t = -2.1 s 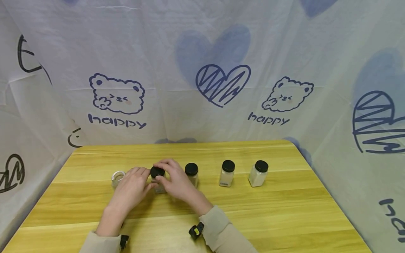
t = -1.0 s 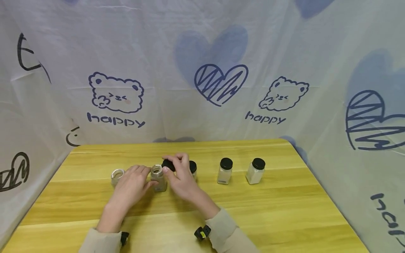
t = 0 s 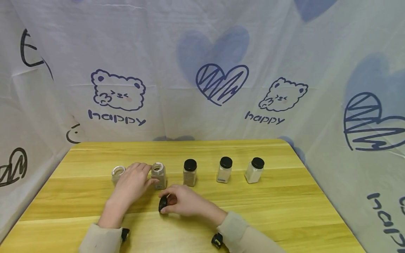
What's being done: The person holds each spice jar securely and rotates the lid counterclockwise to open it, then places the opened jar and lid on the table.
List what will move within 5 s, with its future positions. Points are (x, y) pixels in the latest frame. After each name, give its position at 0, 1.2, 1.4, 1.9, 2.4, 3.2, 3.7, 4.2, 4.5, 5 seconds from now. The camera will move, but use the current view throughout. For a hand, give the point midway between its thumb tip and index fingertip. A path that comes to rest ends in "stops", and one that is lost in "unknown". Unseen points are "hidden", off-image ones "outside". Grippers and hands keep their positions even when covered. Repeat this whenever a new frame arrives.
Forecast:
black jar lid with stained liner: (163, 204) (155, 210) (155, 210) hidden hidden hidden hidden hidden hidden hidden
left hand: (156, 171) (165, 164) (176, 164) (188, 165) (190, 168) stops
right hand: (161, 200) (179, 181) (192, 168) (191, 160) (192, 162) stops

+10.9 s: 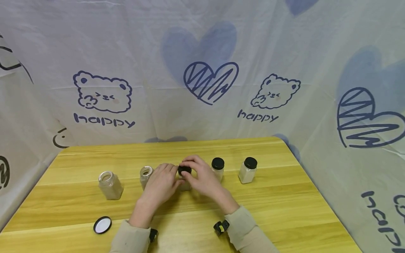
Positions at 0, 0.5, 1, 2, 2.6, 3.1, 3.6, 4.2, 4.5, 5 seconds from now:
black jar lid with white liner: (185, 170) (184, 169) (185, 170) (185, 169) (185, 170) (185, 168) (189, 166) (191, 187) (190, 199) (185, 211)
right hand: (181, 167) (180, 166) (181, 166) (180, 166) (181, 167) (181, 164) (186, 162) (187, 183) (186, 196) (184, 206)

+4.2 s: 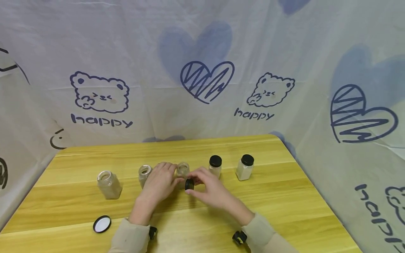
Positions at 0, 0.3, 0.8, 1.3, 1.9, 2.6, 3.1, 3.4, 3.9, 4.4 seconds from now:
black jar lid with white liner: (189, 185) (188, 197) (183, 208) (182, 208) (178, 204) stops
left hand: (179, 171) (179, 171) (179, 171) (179, 171) (190, 163) (213, 162) (212, 166) stops
right hand: (185, 181) (184, 194) (183, 204) (183, 203) (205, 173) (215, 156) stops

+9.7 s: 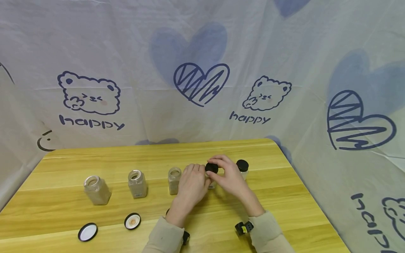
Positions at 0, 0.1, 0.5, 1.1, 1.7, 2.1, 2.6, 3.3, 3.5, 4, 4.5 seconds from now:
black jar lid with white liner: (212, 168) (212, 168) (212, 169) (211, 169) (212, 168) (212, 168) (212, 168) (212, 168) (212, 165) (216, 162) (222, 172)
right hand: (206, 165) (206, 165) (206, 165) (206, 166) (206, 164) (206, 165) (206, 164) (206, 164) (206, 163) (211, 159) (217, 170)

